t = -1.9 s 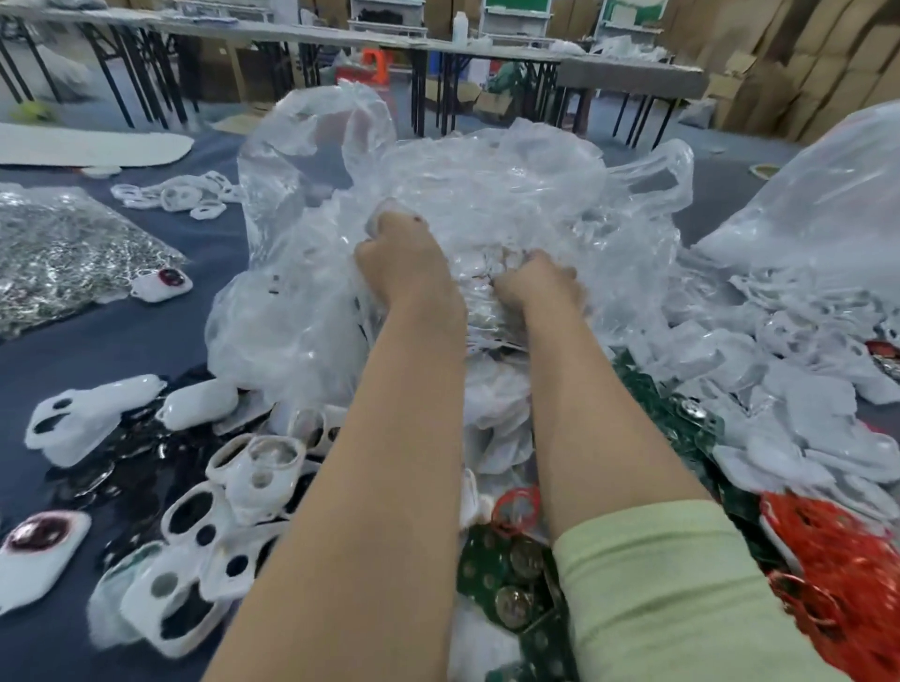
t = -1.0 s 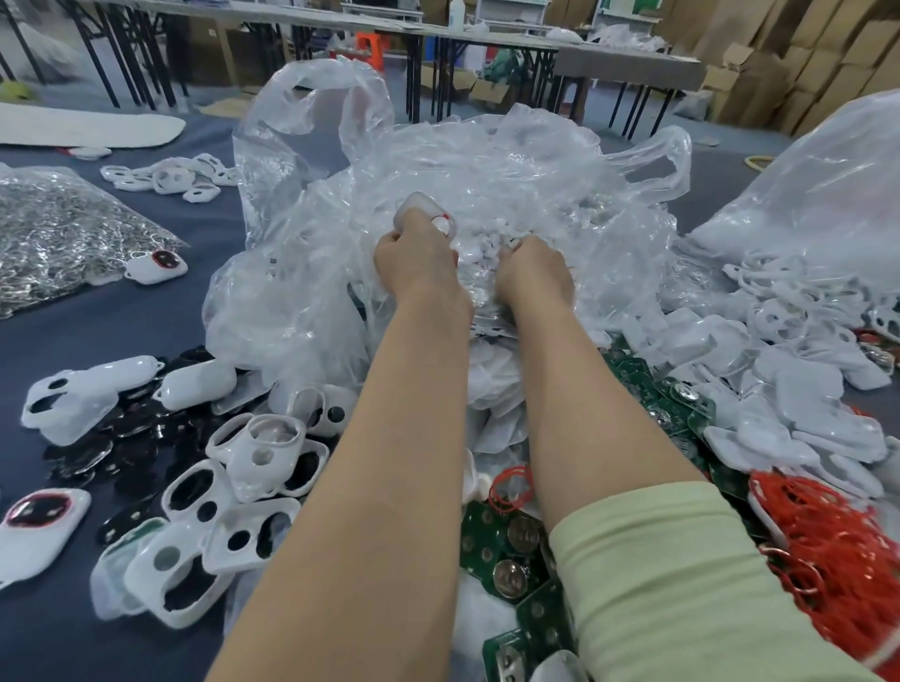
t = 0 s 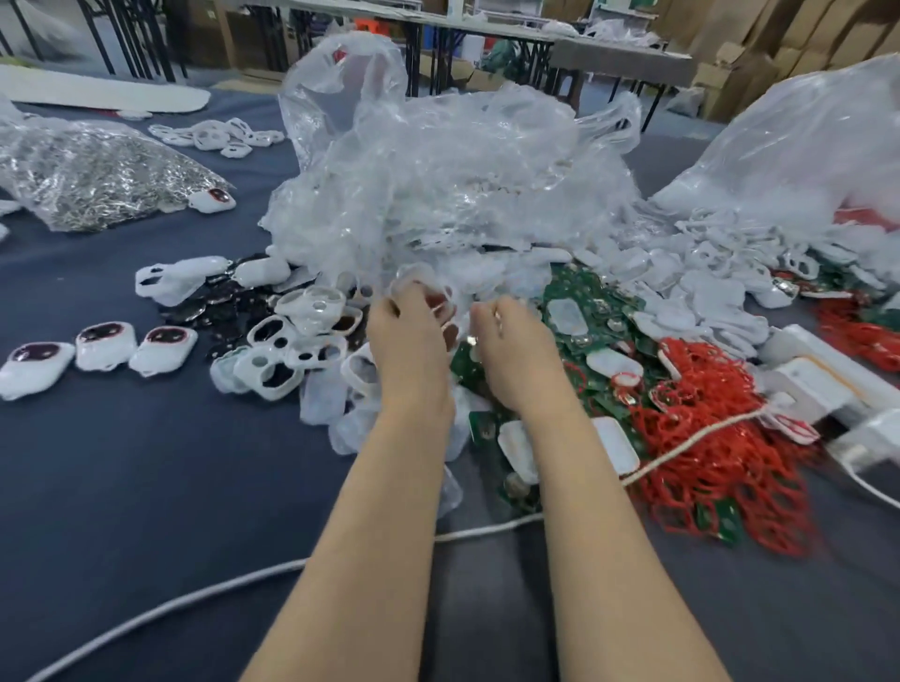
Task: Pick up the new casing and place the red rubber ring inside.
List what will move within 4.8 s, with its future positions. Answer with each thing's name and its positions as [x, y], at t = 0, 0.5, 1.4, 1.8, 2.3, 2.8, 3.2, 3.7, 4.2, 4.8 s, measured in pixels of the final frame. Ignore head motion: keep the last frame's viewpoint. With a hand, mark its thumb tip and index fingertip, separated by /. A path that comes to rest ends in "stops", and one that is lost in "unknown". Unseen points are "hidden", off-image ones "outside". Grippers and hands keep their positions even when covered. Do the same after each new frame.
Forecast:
white plastic casing with red ring: [422, 290] [396, 309] [429, 312] [421, 312] [429, 314] [439, 310] [451, 311] [441, 318] [443, 316] [446, 307]
small white round button: hidden hidden [466, 340] [470, 329] [476, 314] [479, 297] [486, 301] [485, 295] [470, 304] hidden
left hand: [423, 293]/[436, 297] [395, 308]/[403, 309] [426, 309]/[427, 300] [422, 314]/[426, 297] [426, 319]/[429, 297] [439, 311]/[445, 299] [439, 312]/[429, 299] [424, 310]/[439, 313] [430, 313]/[431, 305] [441, 310]/[440, 302]
right hand: [475, 300]/[476, 327] [440, 318]/[445, 328] [478, 345]/[466, 349] [495, 313]/[487, 311] [478, 315]/[473, 308] [481, 300]/[481, 295] [486, 304]/[488, 285] [485, 298]/[485, 292] [473, 306]/[473, 292] [462, 307]/[460, 302]

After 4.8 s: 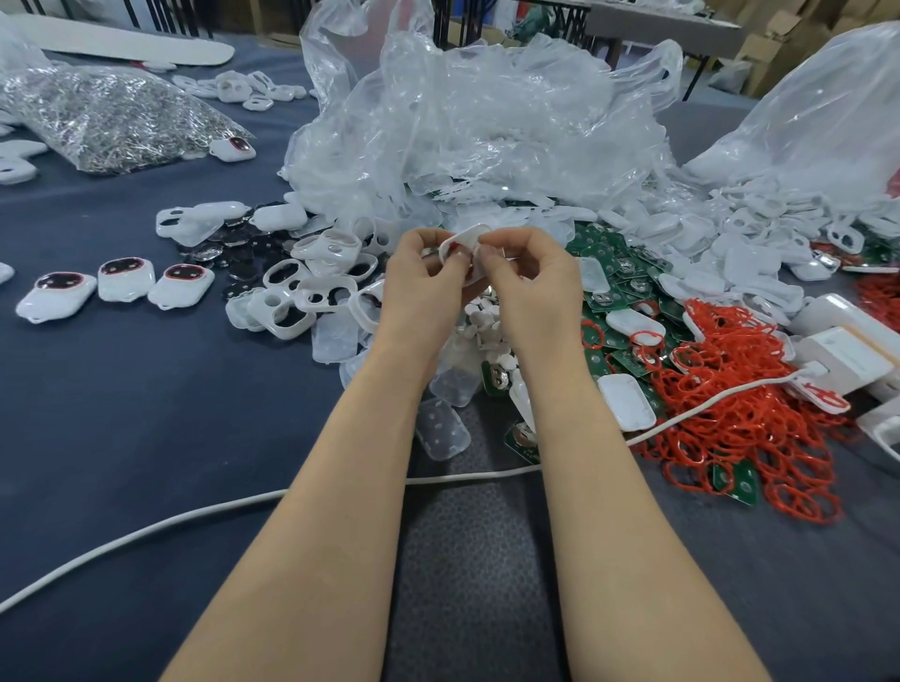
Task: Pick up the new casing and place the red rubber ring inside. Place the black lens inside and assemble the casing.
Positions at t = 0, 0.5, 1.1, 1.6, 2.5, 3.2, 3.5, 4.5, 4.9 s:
white plastic casing with red ring: [465, 247] [464, 250] [449, 247] [340, 212] [294, 188] [443, 242] [442, 239] [434, 234] [444, 225]
black oval lens: hidden hidden hidden hidden [357, 202] [448, 235] [457, 221] [458, 218] [450, 219]
small white round button: hidden hidden hidden [333, 202] [291, 177] hidden hidden hidden hidden
left hand: [460, 253]/[459, 242] [463, 255]/[459, 239] [459, 261]/[462, 246] [335, 205]/[350, 220] [286, 188]/[286, 186] [435, 250]/[439, 232] [432, 244]/[435, 234] [422, 235]/[423, 228] [449, 230]/[445, 219]
right hand: [482, 249]/[480, 241] [481, 253]/[481, 242] [470, 262]/[464, 246] [442, 267]/[438, 259] [372, 209]/[361, 191] [461, 234]/[463, 226] [470, 223]/[472, 219] [470, 225]/[471, 209] [459, 228]/[454, 213]

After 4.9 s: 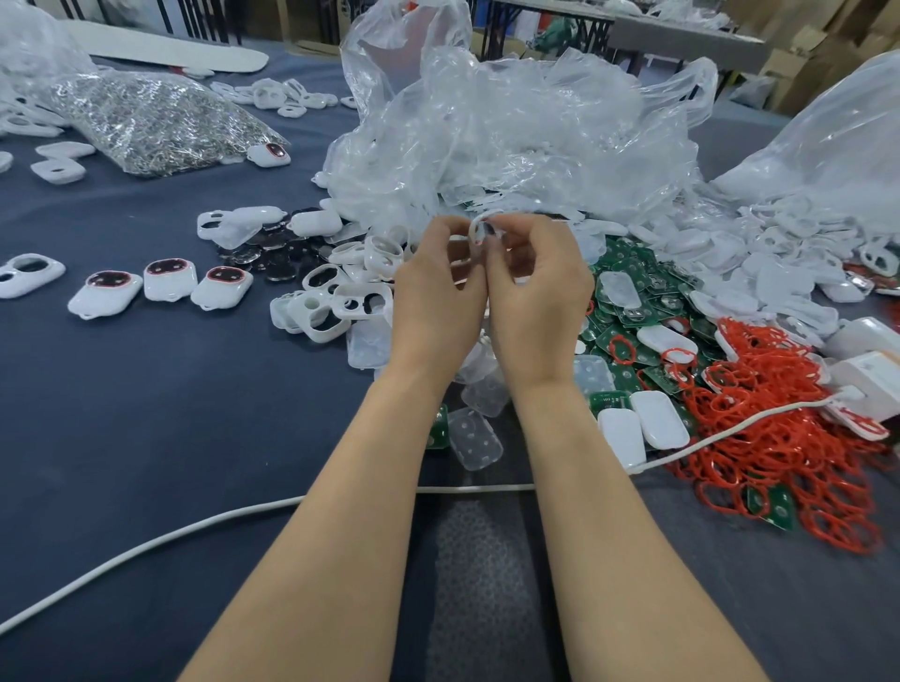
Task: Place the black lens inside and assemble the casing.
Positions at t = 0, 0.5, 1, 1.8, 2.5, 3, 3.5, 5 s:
white plastic casing with red ring: [482, 236] [489, 236] [474, 243] [479, 251] [481, 254] [442, 252] [452, 262] [437, 248]
black oval lens: [488, 231] [480, 235] [473, 239] [480, 251] [478, 254] [436, 244] [449, 253] [433, 239]
left hand: [487, 242]/[484, 231] [483, 253]/[493, 232] [459, 241]/[467, 243] [463, 242]/[470, 240] [471, 253]/[475, 248] [431, 243]/[430, 248] [451, 254]/[445, 242] [427, 241]/[417, 233]
right hand: [496, 240]/[493, 225] [494, 243]/[486, 223] [502, 242]/[498, 229] [486, 263]/[475, 234] [492, 251]/[493, 247] [533, 278]/[529, 279] [501, 311]/[499, 307] [533, 280]/[523, 268]

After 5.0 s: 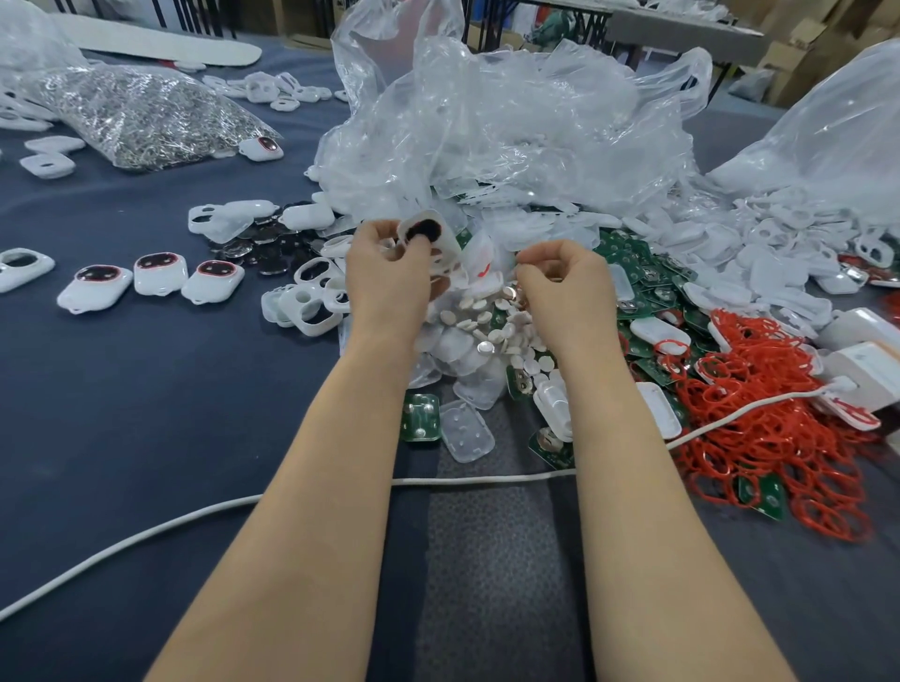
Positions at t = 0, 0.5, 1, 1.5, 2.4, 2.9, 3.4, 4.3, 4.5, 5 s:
white plastic casing with red ring: [427, 240] [413, 234] [421, 237] [454, 257] [457, 248] [453, 241] [460, 248] [483, 238] stops
black oval lens: [423, 232] [407, 224] [416, 229] [450, 249] [451, 238] [450, 235] [460, 241] [480, 231] stops
small white round button: hidden hidden [483, 269] [503, 250] [492, 252] hidden hidden hidden hidden hidden
left hand: [417, 234]/[407, 225] [406, 225]/[388, 229] [414, 232]/[400, 228] [446, 247]/[446, 247] [448, 238]/[443, 234] [448, 245]/[446, 234] [446, 241]/[459, 239] [481, 258]/[478, 222] [477, 254]/[476, 221] [476, 251]/[479, 231]
right hand: [525, 272]/[514, 261] [438, 310]/[453, 302] [480, 269]/[485, 267] [503, 256]/[503, 249] [490, 257]/[493, 246] [470, 257]/[464, 249] [476, 258]/[472, 249] [486, 251]/[499, 247] stops

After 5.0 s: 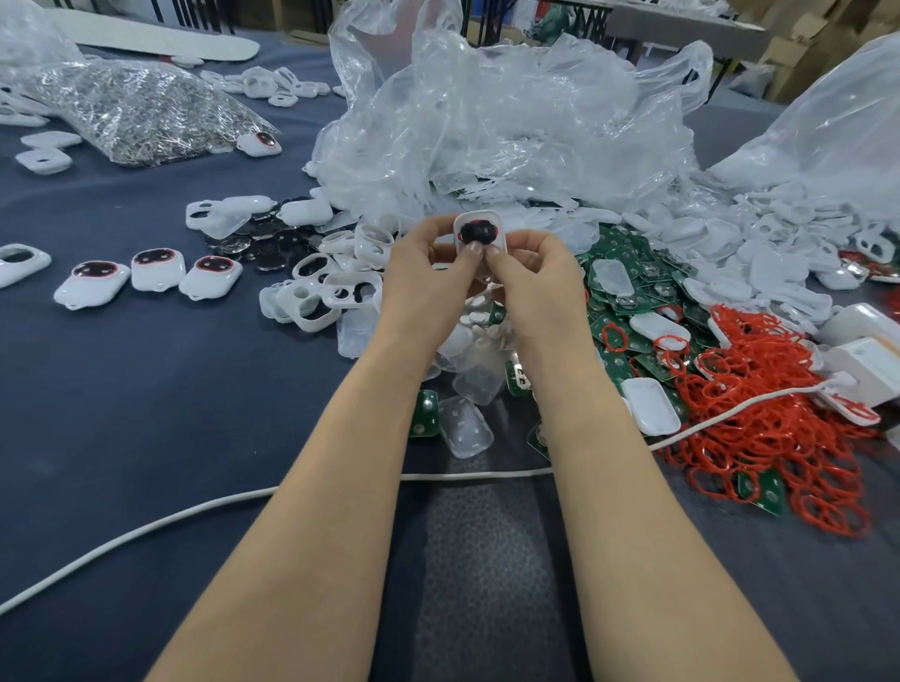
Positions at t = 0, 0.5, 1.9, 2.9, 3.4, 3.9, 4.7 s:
white plastic casing with red ring: [480, 238] [476, 241] [459, 235] [461, 237] [462, 238] [455, 242] [454, 231]
black oval lens: [478, 232] [475, 235] [456, 228] [460, 232] [462, 232] [448, 233] [454, 227]
left hand: [475, 246]/[478, 226] [470, 254]/[474, 231] [461, 257]/[450, 227] [467, 246]/[460, 236] [462, 244]/[463, 246] [445, 240]/[449, 233] [444, 231]/[451, 231]
right hand: [487, 247]/[494, 241] [482, 247]/[490, 246] [473, 248]/[475, 235] [473, 245]/[479, 243] [468, 250]/[473, 243] [494, 229]/[500, 225] [476, 250]/[469, 244]

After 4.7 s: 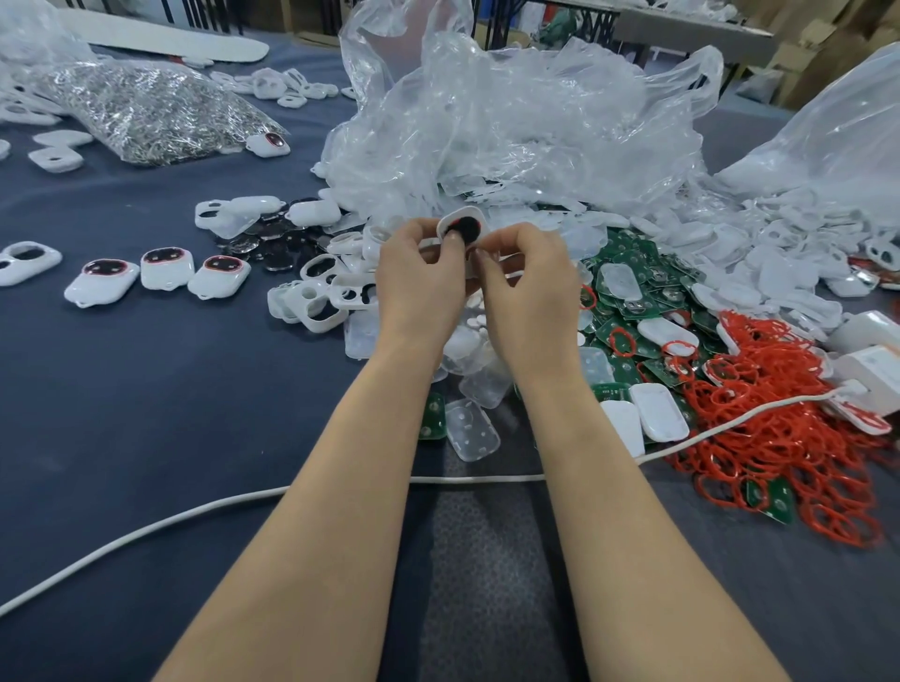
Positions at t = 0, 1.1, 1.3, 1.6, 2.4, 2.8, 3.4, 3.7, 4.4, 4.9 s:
white plastic casing with red ring: [463, 233] [479, 239] [481, 239] [470, 247] [461, 251] [467, 253] [477, 259] [481, 258] [474, 246] [471, 243]
black oval lens: [463, 229] [475, 233] [477, 235] [464, 240] [456, 243] [463, 245] [473, 249] [477, 249] [471, 239] [469, 237]
translucent plastic insert: hidden [620, 281] [620, 281] [607, 278] [576, 271] [568, 255] [526, 230] [530, 255] [513, 263] [492, 262]
left hand: [453, 233]/[460, 233] [476, 245]/[473, 234] [482, 251]/[479, 234] [472, 259]/[471, 238] [465, 257]/[456, 240] [473, 257]/[461, 239] [447, 236]/[469, 246] [467, 249]/[477, 247] [485, 265]/[472, 235] [483, 259]/[470, 230]
right hand: [484, 252]/[478, 246] [489, 244]/[495, 240] [490, 239]/[498, 242] [584, 238]/[575, 228] [577, 262]/[573, 265] [569, 260]/[565, 250] [544, 249]/[525, 225] [547, 250]/[537, 234] [492, 256]/[484, 248] [492, 259]/[482, 249]

